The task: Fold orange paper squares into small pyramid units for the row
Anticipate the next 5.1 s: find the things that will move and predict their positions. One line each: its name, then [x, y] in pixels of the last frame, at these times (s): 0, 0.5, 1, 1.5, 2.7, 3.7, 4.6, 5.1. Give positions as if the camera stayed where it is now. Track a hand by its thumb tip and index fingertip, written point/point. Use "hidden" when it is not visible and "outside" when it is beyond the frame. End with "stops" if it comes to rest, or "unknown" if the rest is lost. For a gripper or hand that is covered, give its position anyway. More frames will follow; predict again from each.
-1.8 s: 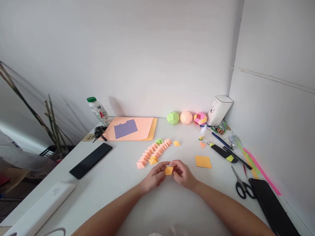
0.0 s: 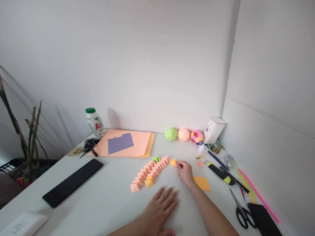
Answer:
orange paper square: [202, 184] [202, 184] [202, 184] [202, 184] [200, 183] [197, 183] [174, 212] [176, 202]
right hand: [178, 164]/[176, 166] [176, 167]/[176, 165] [177, 166]/[177, 165] [178, 168]/[177, 165] [201, 186]/[198, 188] [202, 184]/[198, 187] [177, 218]/[175, 213] [178, 206]/[179, 212]

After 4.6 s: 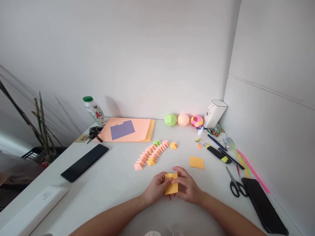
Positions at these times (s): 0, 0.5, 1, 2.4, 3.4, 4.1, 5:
orange paper square: [171, 184] [173, 176] stops
right hand: [175, 189]/[174, 185] [176, 180]/[177, 184] [175, 179]/[175, 176] [176, 177]/[178, 183] [176, 176]/[178, 183] [174, 180]/[175, 182] [179, 184]/[177, 182]

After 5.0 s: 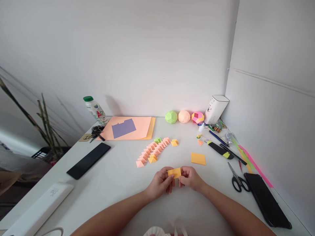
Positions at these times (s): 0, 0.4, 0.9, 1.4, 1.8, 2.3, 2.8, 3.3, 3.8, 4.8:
left hand: [174, 174]/[174, 173] [172, 172]/[173, 172] [175, 177]/[172, 179] [169, 165]/[170, 172] [171, 167]/[171, 173] [174, 171]/[172, 177] [173, 167]/[171, 174] [177, 175]/[175, 177] stops
right hand: [181, 180]/[178, 178] [178, 175]/[178, 175] [177, 176]/[177, 178] [178, 174]/[178, 176] [177, 174]/[178, 174] [178, 176]/[178, 170] [177, 177]/[175, 180] [178, 174]/[178, 177] stops

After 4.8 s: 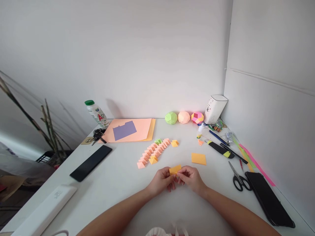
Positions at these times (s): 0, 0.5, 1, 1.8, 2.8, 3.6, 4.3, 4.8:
left hand: [178, 174]/[175, 177] [176, 172]/[174, 175] [176, 172]/[174, 175] [177, 177]/[174, 180] [175, 180]/[173, 178] [174, 175]/[170, 176] [174, 171]/[172, 170] [173, 171]/[172, 169]
right hand: [178, 173]/[179, 176] [179, 171]/[179, 166] [178, 172]/[178, 176] [177, 176]/[178, 179] [181, 178]/[181, 176] [180, 174]/[181, 176] [179, 172]/[179, 175] [178, 177]/[179, 179]

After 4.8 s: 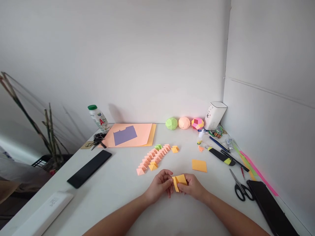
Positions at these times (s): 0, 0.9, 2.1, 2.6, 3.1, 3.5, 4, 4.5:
left hand: [174, 178]/[172, 176] [179, 179]/[175, 183] [172, 172]/[173, 179] [172, 172]/[172, 182] [175, 176]/[174, 184] [177, 180]/[175, 185] stops
right hand: [178, 185]/[180, 187] [180, 177]/[181, 188] [179, 187]/[175, 178] [177, 188]/[175, 181] [178, 182]/[178, 188] [179, 181]/[179, 185] [179, 180]/[180, 182] [179, 180]/[181, 183]

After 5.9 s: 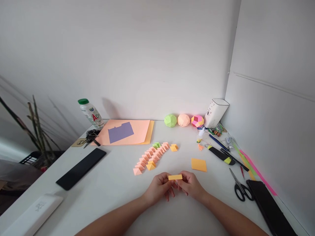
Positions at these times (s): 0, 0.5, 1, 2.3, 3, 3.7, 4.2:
right hand: [176, 179]/[179, 183] [177, 185]/[178, 186] [178, 186]/[178, 187] [181, 185]/[181, 185] [182, 182]/[183, 183] [177, 186]/[179, 186] [183, 182]/[182, 180]

